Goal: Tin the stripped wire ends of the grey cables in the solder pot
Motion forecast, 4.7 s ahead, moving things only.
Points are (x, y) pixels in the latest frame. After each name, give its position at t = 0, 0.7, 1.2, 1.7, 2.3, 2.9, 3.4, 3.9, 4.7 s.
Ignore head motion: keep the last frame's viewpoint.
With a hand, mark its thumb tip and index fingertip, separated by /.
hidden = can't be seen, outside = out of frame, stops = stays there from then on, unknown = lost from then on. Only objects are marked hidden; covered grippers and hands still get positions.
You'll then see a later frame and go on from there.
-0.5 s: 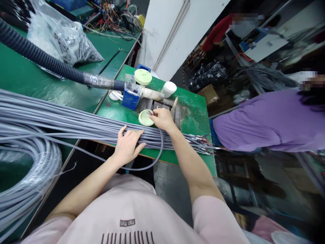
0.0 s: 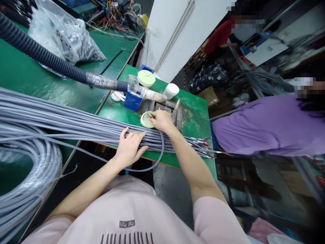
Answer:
grey cable with stripped ends: (138, 171) (140, 167) (138, 166) (152, 171) (120, 175) (119, 174) (124, 174) (141, 181) (141, 181)
grey cable with stripped ends: hidden hidden hidden hidden hidden hidden hidden (161, 159) (139, 195)
left hand: (147, 146)/(147, 133) (147, 146)/(148, 132) (146, 146)/(147, 132) (145, 170)/(147, 164) (95, 152)/(86, 144) (98, 149)/(89, 140) (127, 185)/(126, 185) (158, 162)/(156, 158) (156, 164)/(153, 164)
right hand: (152, 119)/(151, 120) (169, 112)/(169, 113) (168, 113)/(168, 114) (208, 169)/(207, 163) (176, 187)/(176, 186) (168, 191)/(168, 194) (162, 177)/(159, 173) (183, 168)/(177, 157) (152, 182)/(148, 186)

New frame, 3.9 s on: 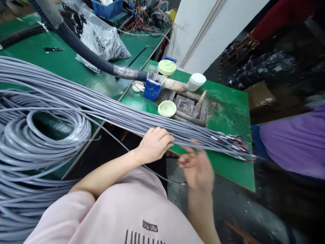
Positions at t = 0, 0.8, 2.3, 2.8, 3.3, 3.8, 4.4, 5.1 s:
grey cable with stripped ends: (175, 143) (149, 169) (138, 168) (158, 149) (162, 155) (163, 153) stops
left hand: (171, 144)/(170, 142) (168, 142)/(165, 144) (166, 145)/(165, 144) (175, 128)/(173, 134) (155, 126)/(156, 123) stops
right hand: (200, 153)/(194, 144) (163, 162)/(159, 167) (166, 145)/(168, 145) (177, 125)/(177, 132) (172, 106)/(172, 110) (177, 103)/(176, 106) (193, 103)/(193, 107) (193, 104)/(192, 107)

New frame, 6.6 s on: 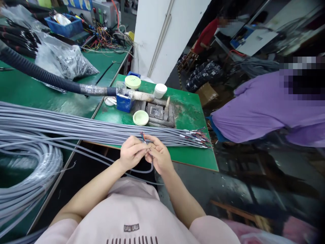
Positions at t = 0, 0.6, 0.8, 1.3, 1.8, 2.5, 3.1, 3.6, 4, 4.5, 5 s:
grey cable with stripped ends: (145, 171) (142, 191) (144, 192) (144, 189) (144, 184) (144, 185) (143, 185) (151, 182) (154, 167) (150, 161) (150, 175)
left hand: (146, 146)/(148, 146) (147, 162)/(148, 165) (149, 170)/(151, 170) (147, 169)/(148, 167) (144, 162)/(145, 160) (145, 163)/(146, 161) (142, 161)/(143, 158) (144, 143)/(146, 136) (139, 152)/(143, 151) (136, 148)/(139, 147) (135, 126)/(134, 124)
right hand: (147, 147)/(145, 137) (153, 154)/(146, 150) (149, 154)/(146, 152) (159, 137)/(160, 141) (145, 144)/(144, 145) (146, 137)/(148, 140) (143, 141)/(145, 142) (152, 144)/(148, 137) (162, 114)/(158, 113) (150, 107)/(148, 108) (147, 111)/(144, 113)

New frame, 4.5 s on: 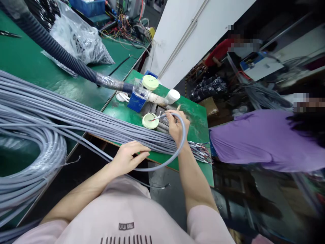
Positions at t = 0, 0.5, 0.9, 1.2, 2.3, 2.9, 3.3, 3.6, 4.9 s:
grey cable with stripped ends: (157, 168) (161, 186) (163, 189) (164, 180) (160, 160) (156, 142) (157, 143) (169, 186) (153, 185)
left hand: (148, 154)/(151, 153) (149, 129)/(147, 127) (149, 129)/(146, 130) (150, 120)/(148, 119) (134, 145)/(137, 143) (133, 141)/(135, 139) (134, 143)/(136, 141) (154, 148)/(156, 146) (159, 162)/(156, 167)
right hand: (168, 113)/(165, 113) (170, 118)/(164, 119) (169, 122)/(164, 123) (172, 117)/(167, 117) (179, 106)/(175, 108) (179, 105)/(177, 107) (180, 107)/(177, 109) (177, 151)/(175, 144) (159, 174)/(158, 177)

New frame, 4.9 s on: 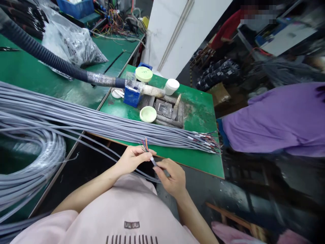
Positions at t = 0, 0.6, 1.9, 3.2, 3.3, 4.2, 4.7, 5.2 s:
grey cable with stripped ends: (150, 178) (149, 177) (160, 187) stops
grey cable with stripped ends: hidden hidden (175, 176) (146, 173) (146, 173) (147, 175) (155, 183) (149, 165)
left hand: (154, 154)/(152, 160) (150, 151)/(153, 160) (161, 163)/(163, 157) (149, 141)/(146, 143) (149, 141)/(146, 143) (149, 143)/(146, 144) (150, 147)/(152, 139) (138, 138)/(140, 134)
right hand: (155, 166)/(154, 169) (156, 169)/(154, 171) (214, 167)/(202, 160) (153, 163)/(148, 166) (152, 164)/(148, 167) (153, 160)/(155, 146) (159, 146)/(154, 134) (154, 116)/(150, 113)

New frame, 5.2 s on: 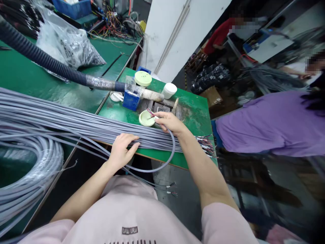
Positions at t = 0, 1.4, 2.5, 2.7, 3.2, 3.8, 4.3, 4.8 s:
grey cable with stripped ends: (150, 171) (153, 156) (146, 166) (147, 173) (148, 176) (150, 171) (151, 168) (148, 168)
left hand: (139, 143)/(140, 139) (139, 143)/(139, 139) (146, 150)/(149, 148) (152, 158)/(154, 157) (154, 159)/(154, 156) (159, 152)/(158, 155) (157, 144)/(154, 147) (143, 139)/(143, 132)
right hand: (154, 121)/(150, 118) (170, 113)/(166, 109) (161, 159)/(152, 148) (160, 163)/(153, 152) (160, 165)/(155, 154) (156, 157)/(158, 153) (158, 144)/(156, 146) (153, 115)/(157, 120)

